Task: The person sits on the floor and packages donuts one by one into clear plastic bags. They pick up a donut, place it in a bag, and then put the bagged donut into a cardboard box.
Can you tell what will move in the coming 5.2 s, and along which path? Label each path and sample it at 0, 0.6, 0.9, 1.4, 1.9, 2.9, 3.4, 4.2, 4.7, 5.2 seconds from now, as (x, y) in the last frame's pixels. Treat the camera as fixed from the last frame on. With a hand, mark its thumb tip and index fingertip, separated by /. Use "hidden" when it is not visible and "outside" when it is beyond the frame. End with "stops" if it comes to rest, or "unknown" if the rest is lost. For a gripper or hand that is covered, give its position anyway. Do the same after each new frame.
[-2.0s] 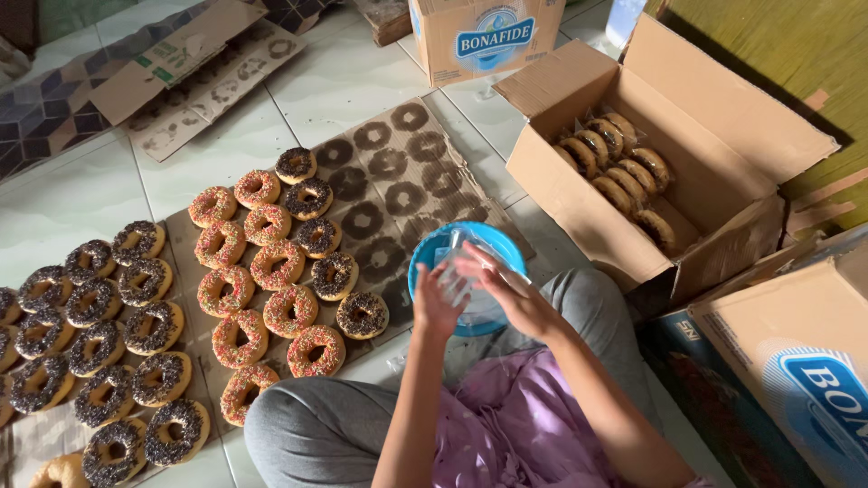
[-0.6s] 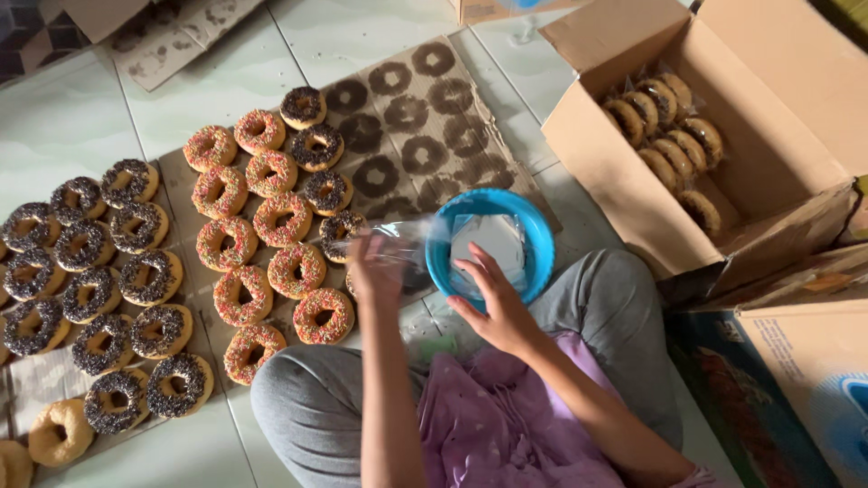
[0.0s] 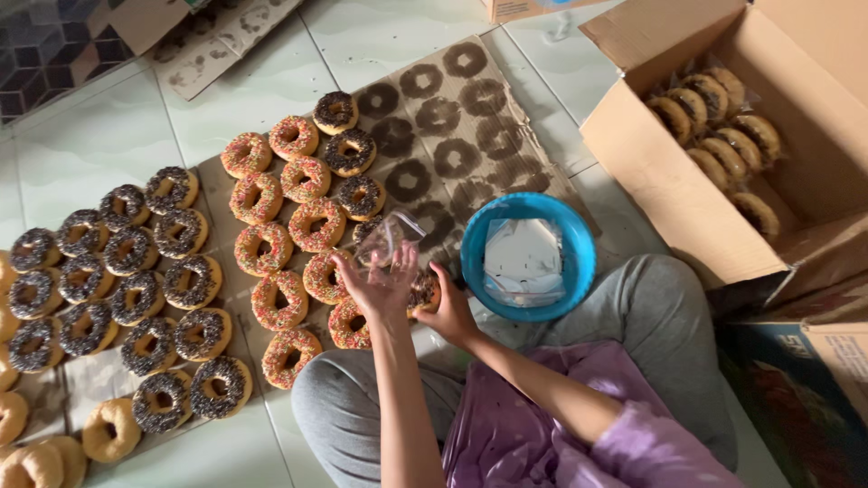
chocolate sprinkle donut: (422, 289) (530, 258) (529, 253) (528, 228) (546, 225) (551, 227) (526, 221) (616, 267) (614, 247) (618, 245)
clear plastic bag: (389, 240) (459, 243) (521, 243) (533, 234) (546, 227) (552, 235) (527, 223) (612, 256) (609, 242) (613, 242)
left hand: (337, 261)/(369, 250) (429, 237)/(432, 212) (475, 239)/(470, 204) (520, 238)/(528, 215) (538, 243)/(531, 214) (504, 203)/(556, 199) (476, 206)/(530, 193) (572, 222)/(577, 225) (567, 210)/(566, 212) (566, 211)/(564, 212)
right hand: (416, 313)/(434, 263) (531, 289)/(575, 225) (530, 299)/(583, 231) (589, 273)/(619, 236) (597, 243)/(594, 243) (553, 323)/(559, 319) (579, 264)/(582, 248) (656, 231)/(646, 236) (659, 237)/(648, 222) (663, 234)/(663, 233)

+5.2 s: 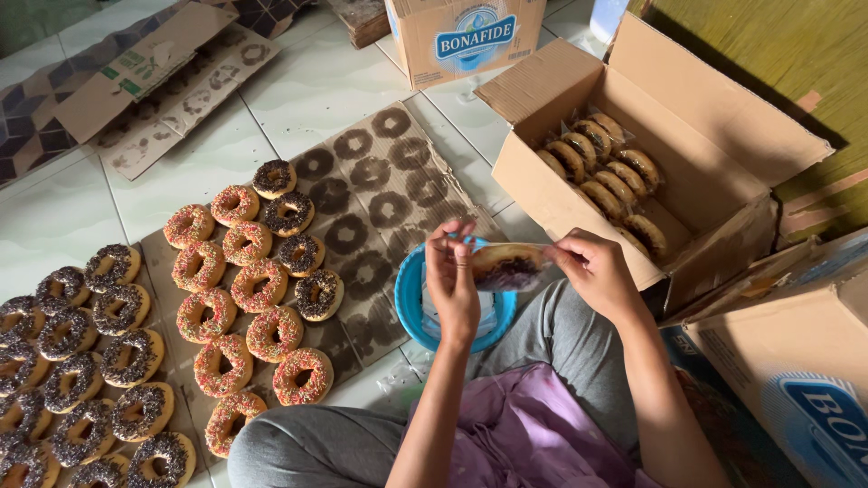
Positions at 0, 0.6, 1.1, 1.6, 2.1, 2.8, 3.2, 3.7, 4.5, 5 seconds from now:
chocolate sprinkle donut: (509, 267) (499, 286) (515, 239) (608, 138) hidden hidden hidden hidden (660, 239) (660, 239)
clear plastic bag: (509, 266) (500, 282) (515, 239) (608, 138) hidden hidden hidden hidden (660, 239) (660, 239)
left hand: (461, 243)/(461, 244) (445, 242)/(447, 251) (462, 253)/(455, 241) (626, 163)/(613, 138) (695, 231)/(688, 234) (661, 249)/(686, 215) (680, 244)/(683, 234) (676, 213)/(680, 194) (461, 316)/(456, 300) (458, 294)/(452, 292)
right hand: (551, 254)/(552, 254) (523, 274)/(506, 248) (561, 227)/(538, 234) (516, 263)/(517, 267) (518, 248)/(525, 263) (523, 258)/(522, 252) (522, 257)/(521, 253) (526, 259)/(519, 247) (520, 262)/(523, 238) (469, 296)/(477, 295)

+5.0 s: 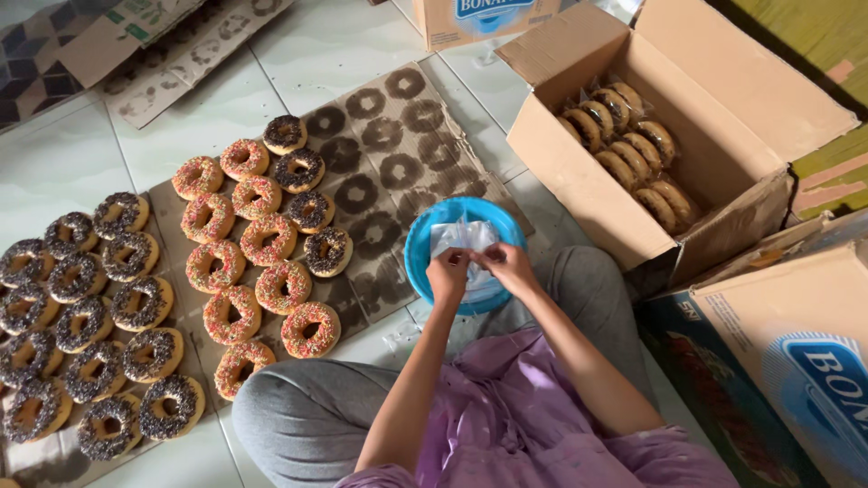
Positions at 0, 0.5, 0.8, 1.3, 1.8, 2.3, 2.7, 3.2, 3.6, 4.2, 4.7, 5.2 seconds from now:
clear plastic bag: (464, 244) (477, 264) (474, 254) (474, 260) (474, 253) (482, 253) (480, 255) (476, 242) (459, 247) (462, 249) (352, 243) (315, 248)
left hand: (469, 253)/(463, 251) (475, 245)/(470, 225) (457, 229)/(456, 224) (463, 229)/(464, 222) (458, 220)/(458, 218) (465, 221)/(466, 227) (470, 222)/(480, 228) (477, 231)/(500, 229) (419, 233)/(439, 226) (434, 241)/(441, 235) (316, 226)/(328, 225) (268, 238)/(289, 236)
right hand: (480, 256)/(487, 255) (494, 249)/(500, 248) (492, 248)/(507, 215) (492, 237)/(490, 223) (487, 248)/(486, 241) (498, 236)/(492, 237) (506, 218)/(514, 244) (508, 248)/(437, 245) (453, 262)/(449, 229) (460, 295)/(445, 271) (407, 283)/(396, 272) (347, 263)/(353, 217)

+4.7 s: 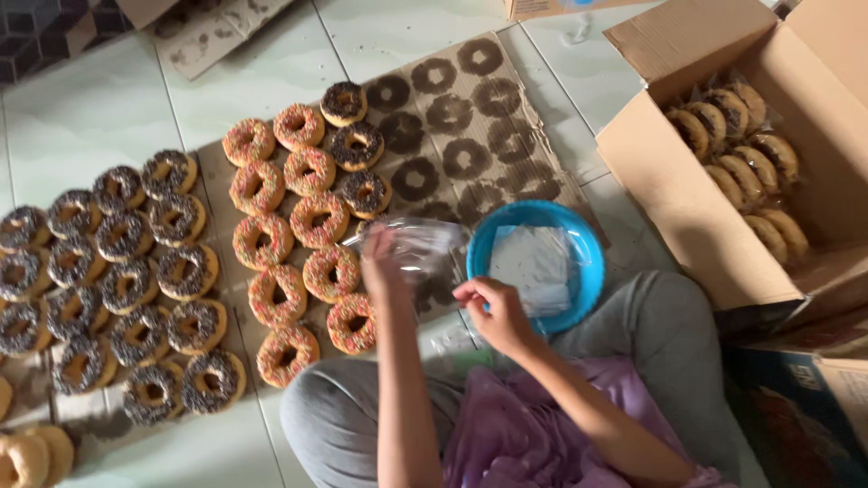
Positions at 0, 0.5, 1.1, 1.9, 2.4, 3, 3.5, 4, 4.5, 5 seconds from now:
chocolate sprinkle donut: (382, 248) (376, 240) (405, 231) (564, 269) (581, 256) (586, 262) (558, 235) (605, 230) (557, 252) (528, 254)
clear plastic bag: (410, 244) (365, 240) (351, 235) (539, 247) (563, 250) (567, 253) (550, 238) (587, 227) (548, 247) (520, 247)
left hand: (377, 229)/(388, 225) (325, 234)/(345, 230) (313, 244)/(334, 235) (511, 244)/(505, 203) (539, 241)/(555, 221) (542, 245)/(559, 220) (537, 246)/(548, 216) (515, 232)/(533, 226) (501, 228)/(559, 219) (472, 232)/(530, 220)
right hand: (467, 301)/(456, 287) (399, 262)/(413, 215) (408, 251)/(449, 209) (557, 296)/(624, 246) (584, 288)/(655, 248) (574, 293)/(653, 235) (621, 276)/(640, 250) (598, 266)/(598, 261) (549, 316)/(549, 303) (653, 318)/(647, 317)

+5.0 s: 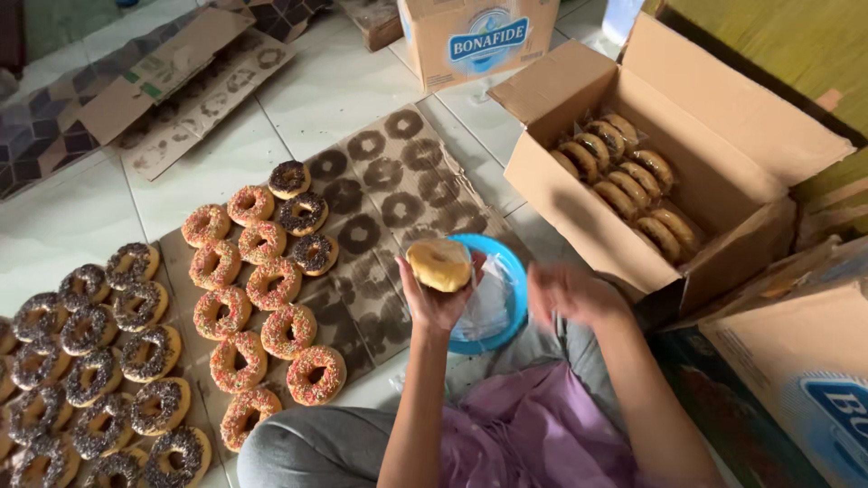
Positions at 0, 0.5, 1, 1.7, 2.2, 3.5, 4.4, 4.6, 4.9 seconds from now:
chocolate sprinkle donut: (438, 264) (463, 258) (526, 281) (512, 270) (514, 264) (515, 215) (665, 218) (694, 219) (694, 219)
clear plastic bag: (441, 264) (463, 258) (523, 272) (512, 266) (514, 261) (515, 215) (665, 218) (694, 219) (694, 219)
left hand: (395, 258)/(447, 239) (421, 250)/(465, 239) (487, 252)/(490, 254) (472, 234)/(472, 236) (470, 242)/(464, 227) (512, 203)/(500, 192) (726, 234)/(736, 214) (713, 192)/(736, 160) (467, 237)/(469, 231)
right hand: (541, 295)/(539, 296) (490, 273)/(492, 266) (548, 243)/(551, 249) (554, 256)/(545, 247) (555, 244)/(555, 242) (563, 221)/(536, 238) (528, 243)/(514, 250) (524, 245)/(513, 247) (534, 246)/(531, 243)

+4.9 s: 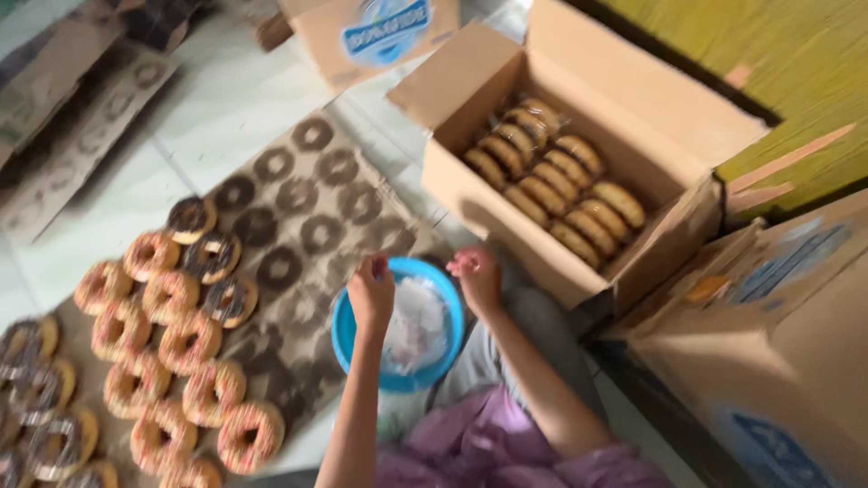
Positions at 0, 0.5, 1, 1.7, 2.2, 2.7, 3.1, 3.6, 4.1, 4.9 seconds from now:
chocolate sprinkle donut: (231, 301) (231, 301) (231, 301) (231, 301) (231, 301) (231, 301) (231, 301) (231, 301) (255, 280) (386, 307)
clear plastic bag: (414, 323) (398, 311) (391, 344) (405, 352) (390, 378) (367, 360) (373, 351) (171, 369) (200, 360) (362, 334)
left hand: (386, 263)/(388, 256) (402, 320)/(401, 323) (378, 330)/(402, 319) (380, 330)/(390, 333) (381, 343)/(393, 340) (372, 389)/(335, 350) (342, 330)/(356, 313) (123, 393)/(143, 376) (146, 387)/(181, 357) (341, 325)/(332, 287)
right hand: (463, 256)/(460, 252) (463, 279)/(473, 239) (449, 285)/(456, 268) (415, 347)/(409, 344) (386, 419)/(392, 389) (395, 366)/(389, 323) (350, 428)/(350, 336) (257, 339)/(256, 296) (225, 312)/(253, 256) (366, 364)/(392, 298)

